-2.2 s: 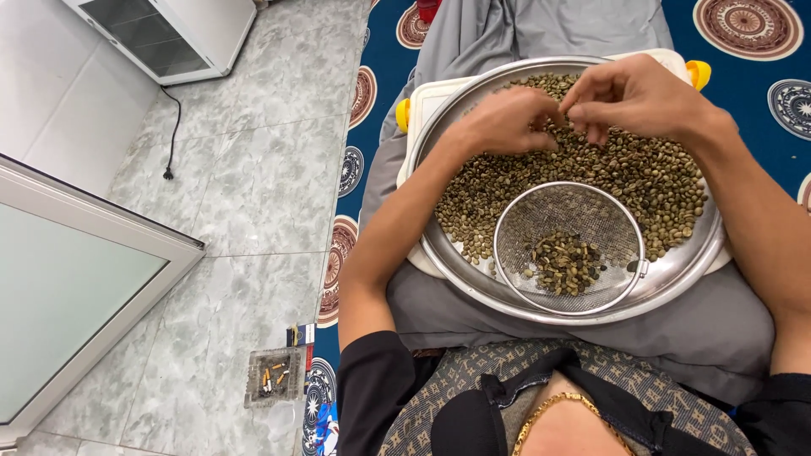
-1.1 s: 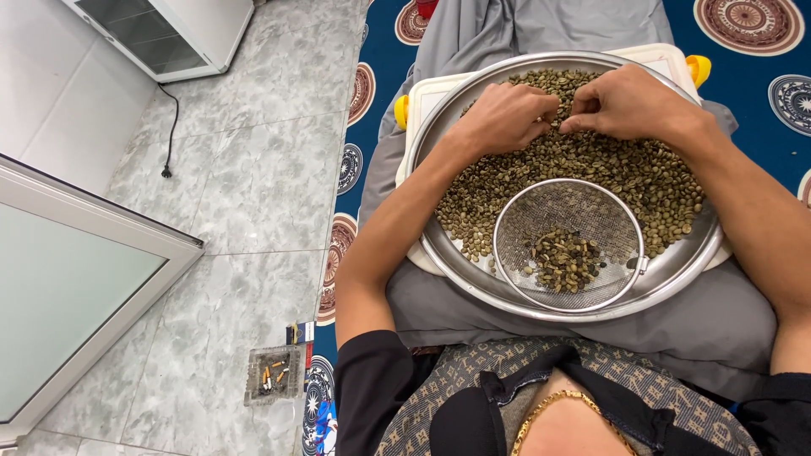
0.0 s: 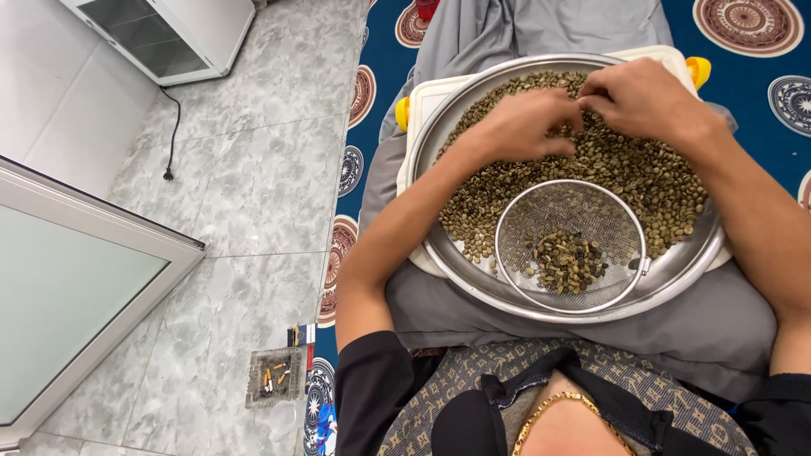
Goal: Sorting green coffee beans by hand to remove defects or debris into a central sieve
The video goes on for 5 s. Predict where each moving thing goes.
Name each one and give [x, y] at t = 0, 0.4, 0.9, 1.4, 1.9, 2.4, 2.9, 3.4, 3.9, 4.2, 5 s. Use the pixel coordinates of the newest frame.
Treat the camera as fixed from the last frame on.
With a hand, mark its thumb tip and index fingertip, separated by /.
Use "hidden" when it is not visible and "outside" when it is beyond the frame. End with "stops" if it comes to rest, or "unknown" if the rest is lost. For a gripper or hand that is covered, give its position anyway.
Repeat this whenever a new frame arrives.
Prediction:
left hand: [570, 150]/[570, 133] [563, 119]/[556, 114] [566, 82]/[566, 83] [563, 126]/[566, 128] [586, 143]/[585, 132] [542, 110]/[543, 114] [544, 109]/[542, 108] [537, 106]/[535, 109] [543, 132]/[545, 118] [545, 130]/[539, 128] [531, 117]/[527, 114]
right hand: [592, 102]/[590, 96] [581, 95]/[586, 97] [582, 121]/[571, 114] [583, 111]/[582, 103] [595, 96]/[594, 96] [579, 115]/[572, 103] [579, 110]/[567, 98] [567, 160]/[554, 165] [572, 129]/[574, 126] [568, 113]/[579, 108] [593, 204]/[580, 203]

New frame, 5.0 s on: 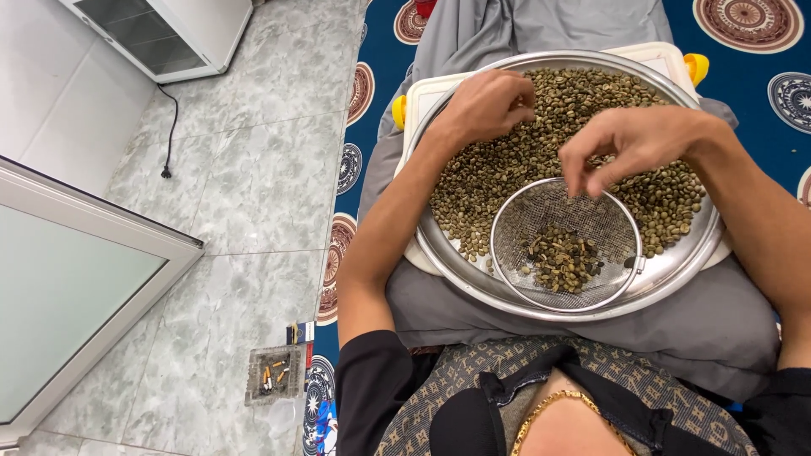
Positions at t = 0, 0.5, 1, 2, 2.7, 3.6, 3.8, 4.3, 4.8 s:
left hand: [530, 114]/[526, 111] [535, 112]/[533, 107] [535, 99]/[530, 104] [538, 145]/[536, 128] [542, 105]/[546, 105] [539, 114]/[537, 123] [551, 105]/[552, 110] [529, 107]/[522, 87] [542, 107]/[539, 102]
right hand: [593, 201]/[579, 200] [584, 130]/[574, 128] [581, 124]/[570, 116] [587, 147]/[581, 130] [591, 108]/[577, 103] [571, 127]/[572, 124] [577, 141]/[578, 143] [580, 112]/[580, 80] [567, 102]/[573, 105]

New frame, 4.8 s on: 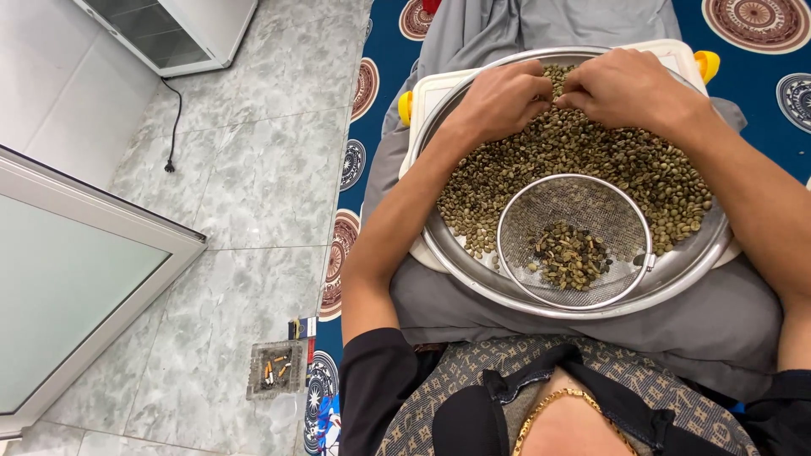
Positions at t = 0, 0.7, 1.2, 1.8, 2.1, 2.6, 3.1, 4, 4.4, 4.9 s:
left hand: [546, 103]/[543, 99] [558, 70]/[558, 70] [541, 99]/[543, 105] [554, 101]/[543, 102] [586, 159]/[581, 162] [538, 115]/[538, 110] [534, 96]/[526, 99] [529, 107]/[530, 111] [574, 78]/[575, 85] [545, 148]/[553, 120]
right hand: [571, 99]/[577, 101] [595, 90]/[588, 88] [593, 102]/[588, 96] [586, 115]/[583, 103] [589, 111]/[585, 97] [561, 121]/[567, 118] [568, 112]/[572, 102] [580, 104]/[576, 92] [597, 82]/[591, 73] [562, 146]/[565, 119]

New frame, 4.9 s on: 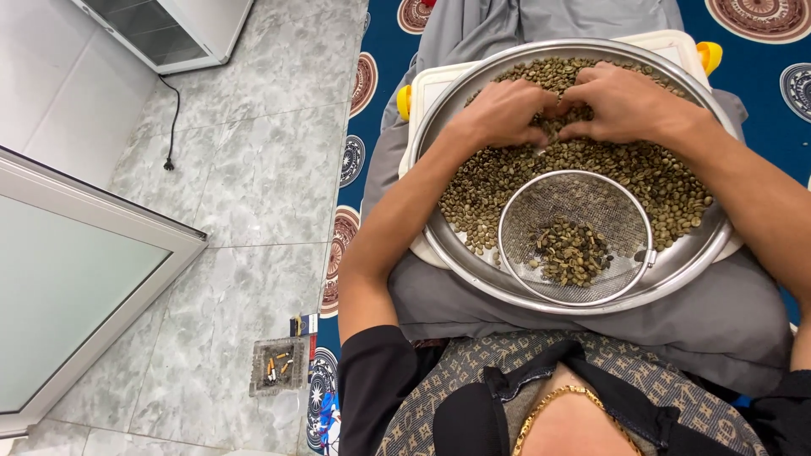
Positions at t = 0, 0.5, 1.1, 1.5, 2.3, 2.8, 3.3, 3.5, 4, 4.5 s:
left hand: [544, 143]/[553, 116] [537, 96]/[532, 96] [544, 105]/[541, 108] [526, 91]/[530, 96] [535, 101]/[532, 96] [515, 134]/[517, 140] [518, 110]/[523, 118] [521, 107]/[524, 114] [563, 137]/[570, 140] [532, 99]/[531, 99]
right hand: [562, 141]/[565, 113] [576, 98]/[576, 91] [574, 107]/[575, 103] [581, 124]/[582, 106] [588, 167]/[577, 165] [588, 133]/[590, 126] [593, 112]/[580, 106] [589, 114]/[581, 106] [599, 98]/[582, 91] [580, 121]/[574, 104]

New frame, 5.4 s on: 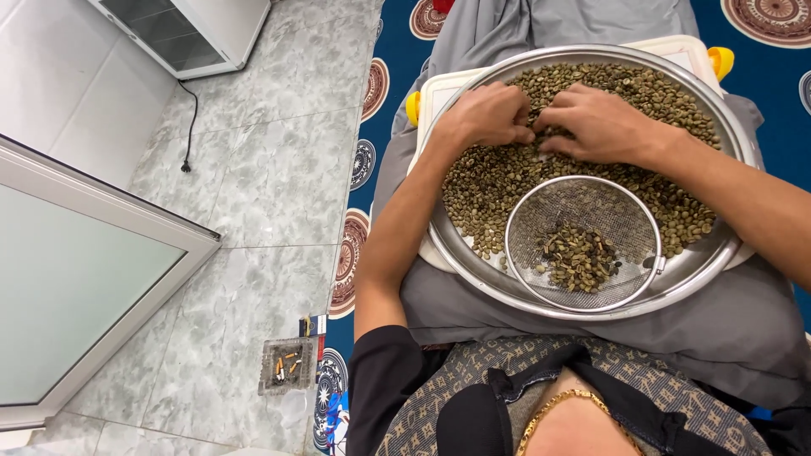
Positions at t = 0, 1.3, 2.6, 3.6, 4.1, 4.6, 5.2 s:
left hand: [526, 142]/[512, 131] [557, 102]/[547, 106] [523, 104]/[524, 104] [473, 217]/[465, 185] [524, 114]/[521, 112] [516, 107]/[525, 117] [522, 103]/[525, 109]
right hand: [542, 149]/[540, 129] [580, 105]/[584, 96] [529, 164]/[529, 152] [515, 188]/[505, 171] [551, 132]/[549, 123] [561, 113]/[567, 104] [574, 107]/[559, 95]

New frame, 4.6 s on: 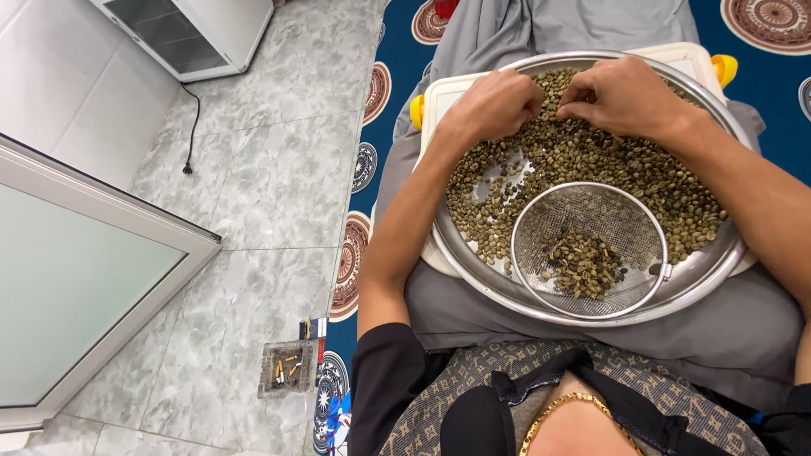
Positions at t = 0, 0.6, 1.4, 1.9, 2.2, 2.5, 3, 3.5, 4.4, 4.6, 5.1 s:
left hand: [518, 109]/[526, 119] [523, 105]/[526, 111] [521, 163]/[523, 150] [522, 113]/[530, 115] [520, 105]/[529, 110] [511, 102]/[521, 110] [512, 112]/[515, 115] [502, 90]/[507, 95] [522, 104]/[528, 101] [539, 127]/[558, 116] [529, 107]/[543, 108]
right hand: [563, 115]/[568, 106] [576, 109]/[560, 97] [558, 118]/[560, 111] [583, 105]/[575, 103] [571, 114]/[569, 105] [565, 113]/[575, 108] [575, 105]/[584, 98] [568, 134]/[569, 134] [565, 104]/[568, 100] [571, 96]/[574, 93] [567, 114]/[562, 108]

